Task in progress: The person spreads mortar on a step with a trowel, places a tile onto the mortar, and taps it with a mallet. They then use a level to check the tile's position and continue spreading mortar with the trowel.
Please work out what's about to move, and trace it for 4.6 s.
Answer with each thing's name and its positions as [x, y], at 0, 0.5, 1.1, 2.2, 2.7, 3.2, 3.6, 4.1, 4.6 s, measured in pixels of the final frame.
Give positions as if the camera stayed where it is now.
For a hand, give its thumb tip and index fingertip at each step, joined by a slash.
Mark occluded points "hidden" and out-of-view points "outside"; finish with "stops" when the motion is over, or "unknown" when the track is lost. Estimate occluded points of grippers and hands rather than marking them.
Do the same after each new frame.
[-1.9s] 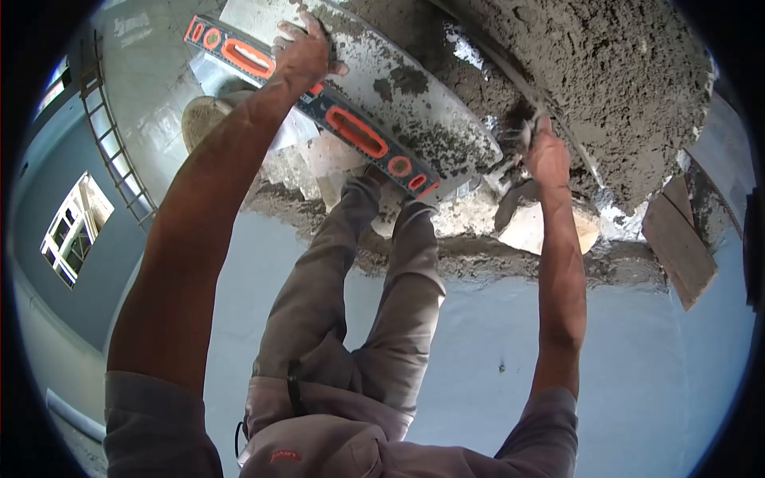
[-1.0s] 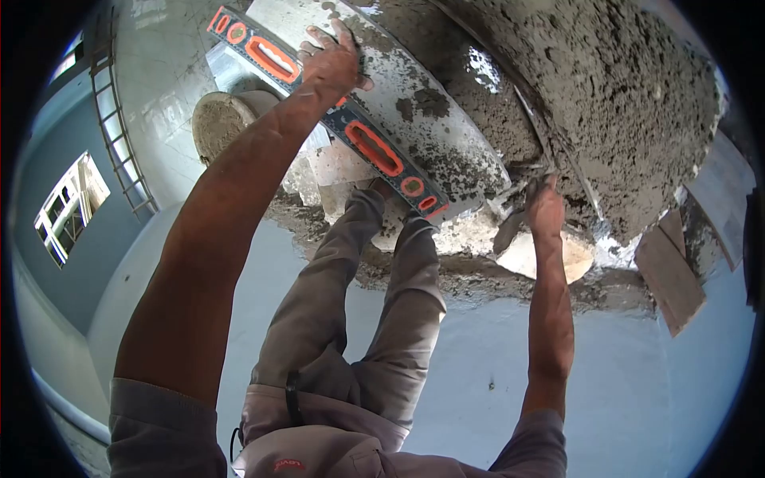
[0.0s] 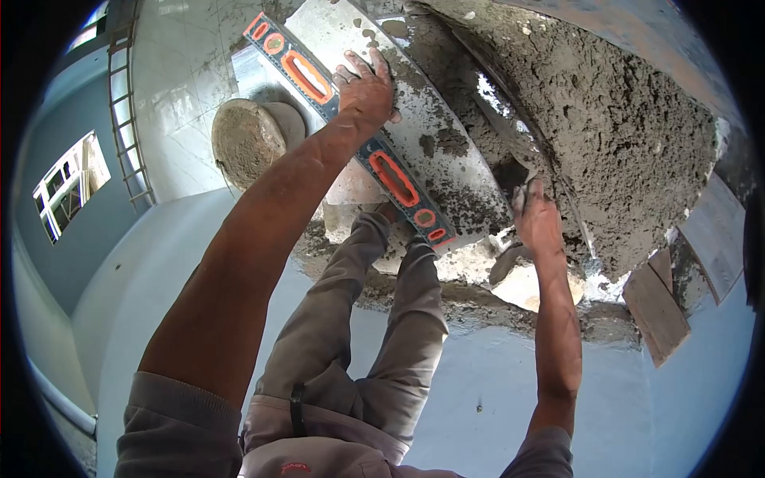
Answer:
metal mortar trowel: [524, 149] [517, 145] [497, 132] [489, 127] [535, 187] [511, 138] [560, 220] [558, 219] [513, 164]
right hand: [518, 187]/[529, 179] [513, 193]/[522, 184] [519, 175]/[516, 153] [469, 173]/[487, 152] [521, 233]/[530, 214] [523, 186]/[526, 170] [546, 255]/[556, 247] [548, 252]/[555, 253] [519, 190]/[522, 186]

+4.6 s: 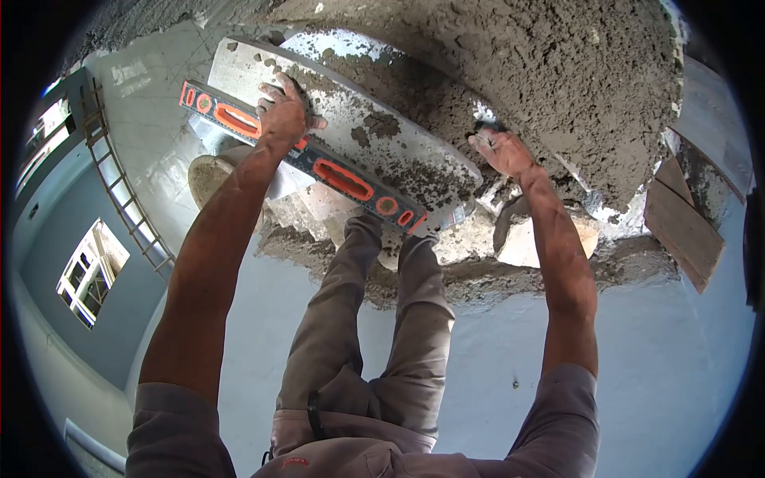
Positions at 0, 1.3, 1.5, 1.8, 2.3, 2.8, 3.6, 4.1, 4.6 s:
metal mortar trowel: [460, 122] [529, 168] [478, 137] [470, 102] [434, 99] [463, 148] [567, 37] [601, 71] [373, 54]
right hand: [474, 145]/[481, 141] [533, 213]/[541, 207] [493, 180]/[501, 166] [477, 141]/[488, 113] [457, 126]/[461, 125] [510, 187]/[514, 167] [595, 101]/[591, 104] [600, 147]/[603, 139] [409, 85]/[400, 63]

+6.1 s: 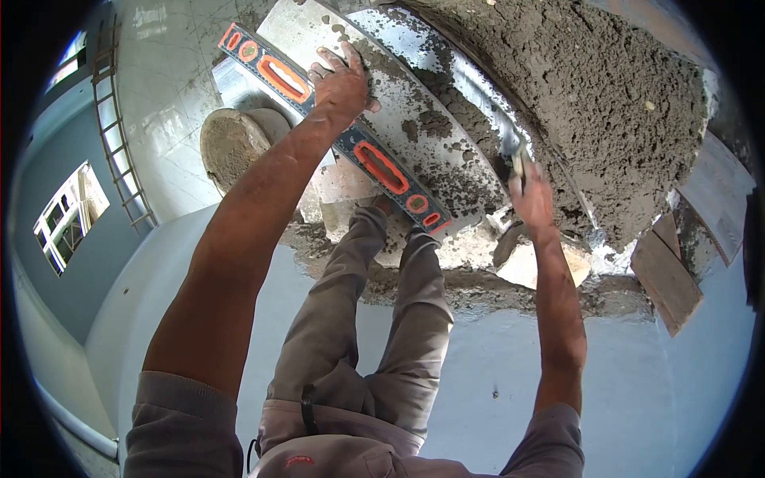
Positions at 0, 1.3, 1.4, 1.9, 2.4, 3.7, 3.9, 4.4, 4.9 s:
metal mortar trowel: [508, 131] [495, 131] [506, 155] [587, 155] [466, 58] [572, 197] [572, 196] [562, 190] [553, 173]
right hand: [519, 175]/[525, 147] [522, 164]/[526, 160] [536, 193]/[540, 185] [621, 222]/[612, 210] [471, 111]/[476, 81] [567, 231]/[580, 212] [565, 232]/[575, 216] [552, 230]/[564, 213] [552, 214]/[555, 202]

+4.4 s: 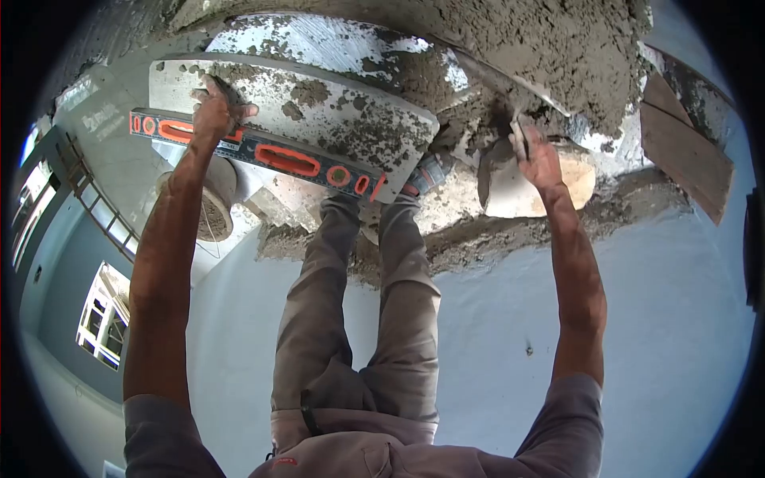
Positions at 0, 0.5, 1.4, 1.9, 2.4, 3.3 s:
metal mortar trowel: [502, 88] [480, 74] [451, 97] [412, 66] [449, 78] [381, 105]
right hand: [514, 138]/[518, 113] [501, 119]/[502, 105] [508, 135]/[512, 130] [429, 91]/[428, 65] [475, 115]/[477, 104] [441, 148]/[442, 158]

